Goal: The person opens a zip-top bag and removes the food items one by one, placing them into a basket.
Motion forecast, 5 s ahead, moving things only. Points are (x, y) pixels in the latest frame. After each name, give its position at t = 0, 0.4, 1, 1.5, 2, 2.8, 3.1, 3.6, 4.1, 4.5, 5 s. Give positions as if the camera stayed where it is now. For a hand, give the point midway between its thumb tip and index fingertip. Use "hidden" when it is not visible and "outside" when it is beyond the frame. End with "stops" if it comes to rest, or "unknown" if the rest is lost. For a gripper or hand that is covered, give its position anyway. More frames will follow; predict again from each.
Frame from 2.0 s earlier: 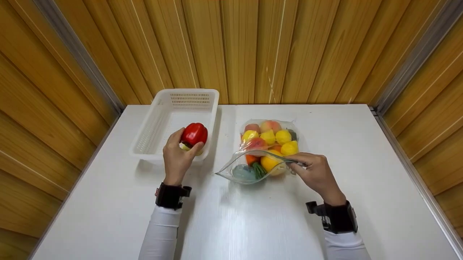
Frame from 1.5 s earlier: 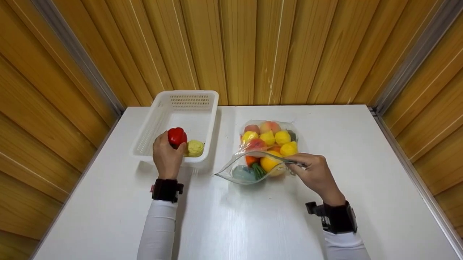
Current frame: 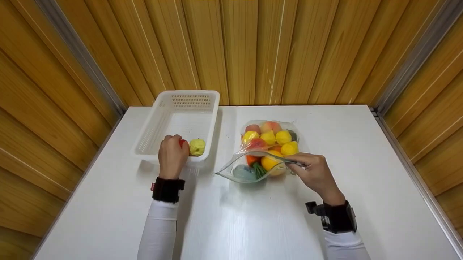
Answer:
red and yellow peach: (258, 146) (258, 146) (258, 146) (258, 146) (258, 146) (259, 148) (260, 149) (259, 156) (260, 163) (257, 167) (254, 166)
left hand: (187, 144) (233, 154) (263, 176) (261, 168) (261, 155) (263, 149) (261, 151) (262, 155) (265, 165) (263, 167) (260, 169)

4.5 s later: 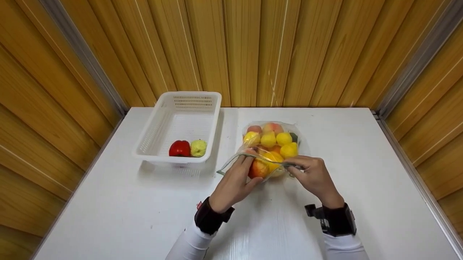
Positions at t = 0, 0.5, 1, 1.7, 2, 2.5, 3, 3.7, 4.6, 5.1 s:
red and yellow peach: (258, 169) (254, 168) (241, 155) (188, 132) (176, 135) (165, 136) (163, 141) (166, 143) (182, 115) (182, 115)
left hand: (264, 168) (260, 171) (245, 157) (192, 134) (180, 136) (167, 135) (167, 141) (168, 145) (244, 149) (267, 173)

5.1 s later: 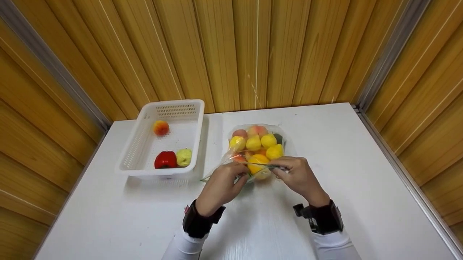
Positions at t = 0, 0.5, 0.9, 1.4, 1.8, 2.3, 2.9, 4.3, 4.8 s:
carrot with green top: (239, 160) (239, 160) (239, 160) (241, 161) (240, 161) (237, 161) (239, 166) (206, 156) (173, 134)
left hand: (253, 178) (248, 177) (250, 176) (253, 179) (254, 180) (250, 179) (249, 181) (179, 153) (158, 141)

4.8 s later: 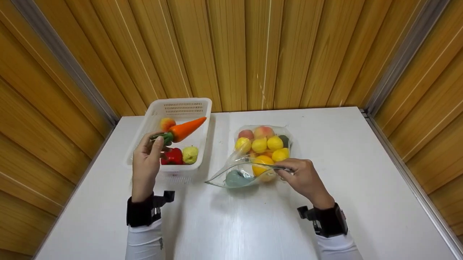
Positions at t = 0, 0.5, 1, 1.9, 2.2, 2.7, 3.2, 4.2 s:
carrot with green top: (182, 131) (170, 141) (165, 143) (167, 143) (163, 143) stops
left hand: (166, 137) (162, 144) (162, 150) (162, 152) (184, 149) (248, 177) (261, 179) (271, 167)

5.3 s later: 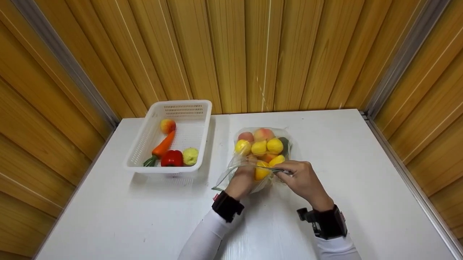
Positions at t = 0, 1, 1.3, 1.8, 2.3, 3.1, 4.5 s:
orange: hidden (254, 180) (239, 176) (210, 148) (196, 134) (192, 134) (193, 146)

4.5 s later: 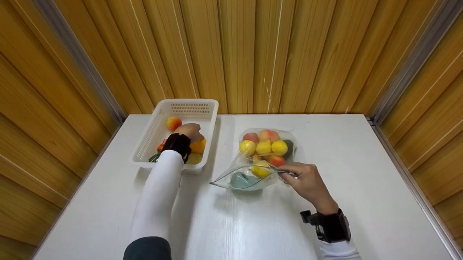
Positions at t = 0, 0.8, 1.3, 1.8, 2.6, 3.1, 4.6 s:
yellow lemon: (261, 169) (261, 169) (261, 169) (263, 173) (260, 177) (259, 180) (199, 127)
left hand: (205, 137) (257, 173) (267, 179) (273, 173) (269, 169) (263, 184) (207, 131)

